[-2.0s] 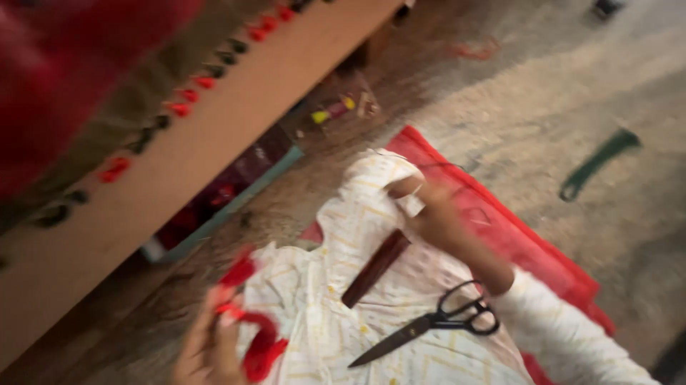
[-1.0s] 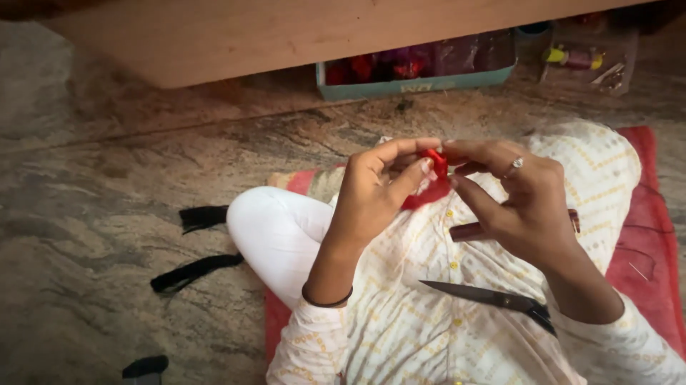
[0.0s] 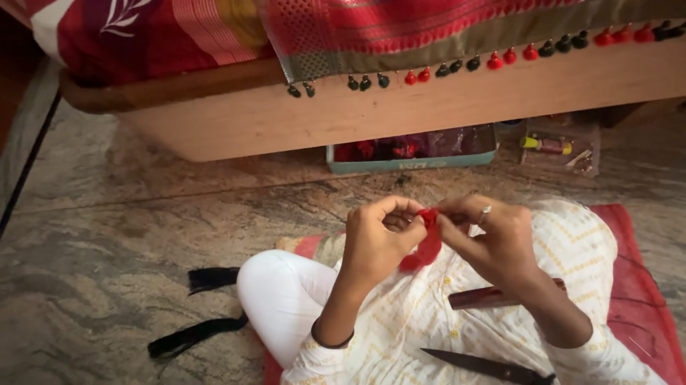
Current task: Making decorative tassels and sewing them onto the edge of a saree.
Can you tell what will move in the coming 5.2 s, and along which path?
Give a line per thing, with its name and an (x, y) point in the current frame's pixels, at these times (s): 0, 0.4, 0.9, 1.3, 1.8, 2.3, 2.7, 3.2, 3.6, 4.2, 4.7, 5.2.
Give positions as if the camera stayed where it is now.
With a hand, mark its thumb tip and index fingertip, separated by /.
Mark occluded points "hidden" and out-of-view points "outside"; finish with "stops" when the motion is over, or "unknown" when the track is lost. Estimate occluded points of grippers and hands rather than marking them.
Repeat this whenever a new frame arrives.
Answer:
thick red thread bundle: (428, 235) (427, 212) (439, 221) (435, 206) (432, 200) (350, 142) (424, 193) (415, 191) (420, 234) (388, 184) (394, 183) (379, 169)
left hand: (421, 221)/(420, 213) (418, 201)/(414, 194) (431, 207)/(428, 201) (408, 199)/(413, 192) (426, 172)/(422, 169) (331, 123)/(332, 129) (332, 215)/(323, 193) (465, 206)/(492, 202) (429, 187)/(483, 221) (437, 158)/(461, 125) (416, 139)/(441, 120) (395, 128)/(424, 121)
right hand: (440, 223)/(438, 208) (442, 201)/(443, 188) (448, 203)/(441, 185) (466, 205)/(455, 203) (495, 171)/(474, 191) (438, 204)/(431, 208) (453, 144)/(472, 162) (379, 91)/(361, 126) (416, 136)/(392, 155) (452, 175)/(444, 158) (427, 192)/(432, 187) (425, 183)/(418, 187)

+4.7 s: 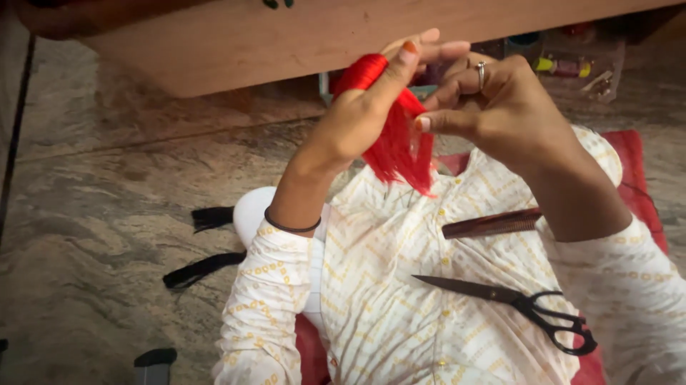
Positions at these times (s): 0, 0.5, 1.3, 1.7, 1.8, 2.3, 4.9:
thick red thread bundle: (386, 112) (368, 94) (323, 100) (341, 113) (357, 122) (334, 132) (221, 317)
thin red thread bunch: hidden (408, 97) (420, 149) (419, 142) (405, 139) (390, 162) hidden
left hand: (409, 53)/(443, 32) (385, 41)/(423, 35) (333, 45)/(355, 24) (360, 61)/(371, 65) (380, 74)/(393, 74) (340, 87)/(367, 101) (231, 325)/(218, 314)
right hand: (424, 124)/(431, 117) (422, 113)/(415, 119) (464, 184)/(456, 191) (468, 166)/(464, 164) (455, 131)/(447, 116) (399, 170)/(388, 184) unknown

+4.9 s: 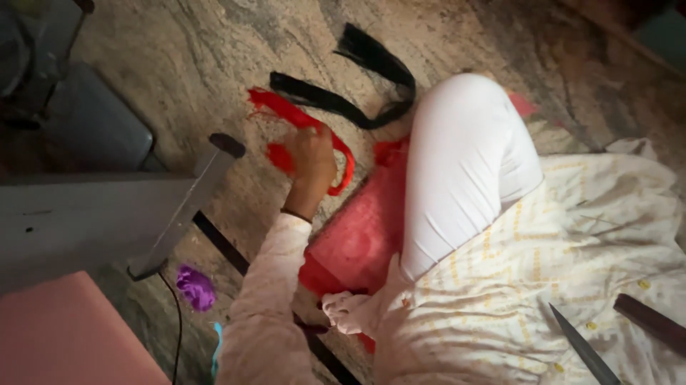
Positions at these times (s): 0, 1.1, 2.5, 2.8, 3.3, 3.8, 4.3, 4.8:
thin red thread bunch: hidden outside (671, 226) outside (607, 198) (590, 197) (680, 233) (663, 228)
left hand: (332, 155)/(327, 134) (584, 231)/(597, 194) (590, 193)/(575, 210) (677, 213)/(660, 233) (475, 113)/(477, 131) (493, 129)/(475, 104) outside outside

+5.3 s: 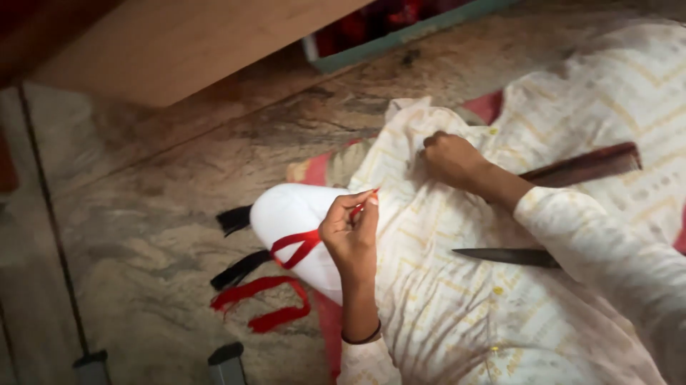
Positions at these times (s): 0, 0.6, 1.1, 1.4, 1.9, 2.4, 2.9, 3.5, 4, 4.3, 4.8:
thin red thread bunch: (300, 242) (294, 251) (301, 253) (296, 255) (302, 252) (318, 247) (286, 261) (298, 256) (300, 254) stops
large sewing needle: hidden hidden (458, 192) (477, 187) (463, 195) (449, 204) (434, 213) (471, 199) (451, 208) (428, 209) (430, 228)
left hand: (372, 198)/(371, 195) (391, 191)/(395, 186) (418, 204)/(419, 200) (429, 206)/(432, 201) (423, 217)/(429, 209) (397, 229)/(403, 219) (384, 237)/(386, 231) (414, 219)/(416, 216) (408, 216)/(410, 214) (399, 210)/(407, 212) (407, 201)/(413, 199)
right hand: (432, 160)/(427, 159) (439, 177)/(435, 159) (455, 197)/(463, 195) (475, 190)/(479, 191) unknown

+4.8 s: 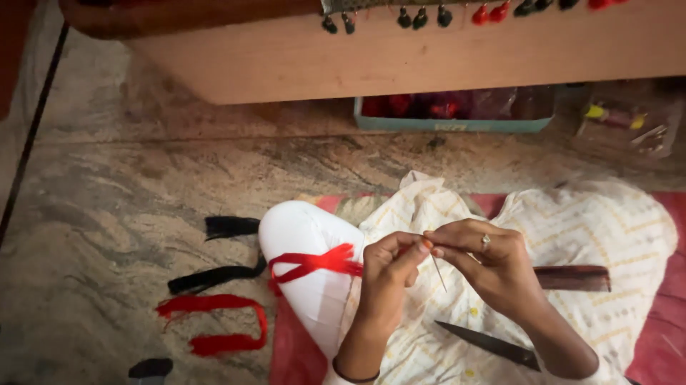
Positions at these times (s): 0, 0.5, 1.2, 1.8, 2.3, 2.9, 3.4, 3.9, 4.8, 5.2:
thin red thread bunch: (316, 263) (314, 261) (315, 260) (324, 256) (320, 256) (321, 252) (329, 253) (363, 236) (457, 200) (489, 142)
large sewing needle: (438, 272) (433, 249) (447, 254) (451, 253) (443, 232) (434, 211) (437, 216) (442, 207) (492, 150) (548, 97)
left hand: (424, 244)/(428, 244) (416, 209)/(422, 218) (435, 219)/(430, 214) (443, 222)/(436, 211) (450, 230)/(435, 218) (426, 216)/(418, 206) (417, 210)/(425, 210) (400, 215)/(394, 207) (417, 266)/(417, 266) (445, 216)/(450, 209)
right hand: (440, 251)/(435, 229) (445, 222)/(447, 216) (451, 213)/(446, 222) (450, 217)/(445, 218) (449, 217)/(445, 215) (445, 217)/(438, 217) (447, 227)/(448, 218) (454, 218)/(456, 210) (509, 158)/(508, 161) (562, 95)/(572, 96)

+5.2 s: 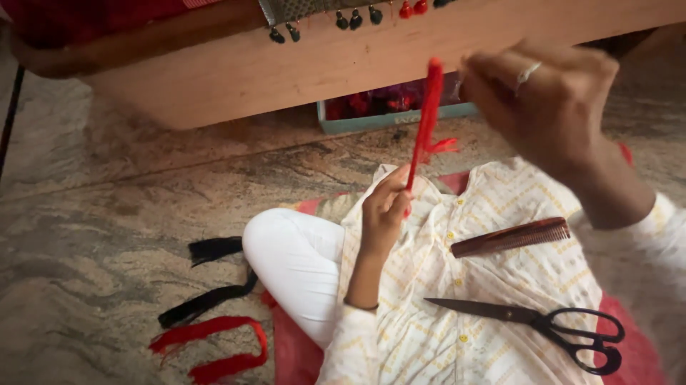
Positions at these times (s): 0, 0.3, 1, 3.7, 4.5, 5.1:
thin red thread bunch: (427, 118) (466, 79) (489, 121) (489, 190) (556, 151) (540, 238)
large sewing needle: (454, 66) (471, 62) (504, 52) hidden hidden hidden
brown comb: (510, 237) (510, 237) (510, 237) (510, 237) (459, 270) (515, 251)
left hand: (407, 195)/(411, 188) (433, 163)/(437, 152) (480, 103)/(485, 73) (387, 211)/(383, 190) (607, 89)/(626, 80) (483, 274)/(487, 272)
right hand: (465, 63)/(473, 63) (537, 9)/(536, 14) (505, 68)/(504, 61) (519, 200)/(524, 192) (479, 276)/(477, 269) (540, 281)/(538, 270)

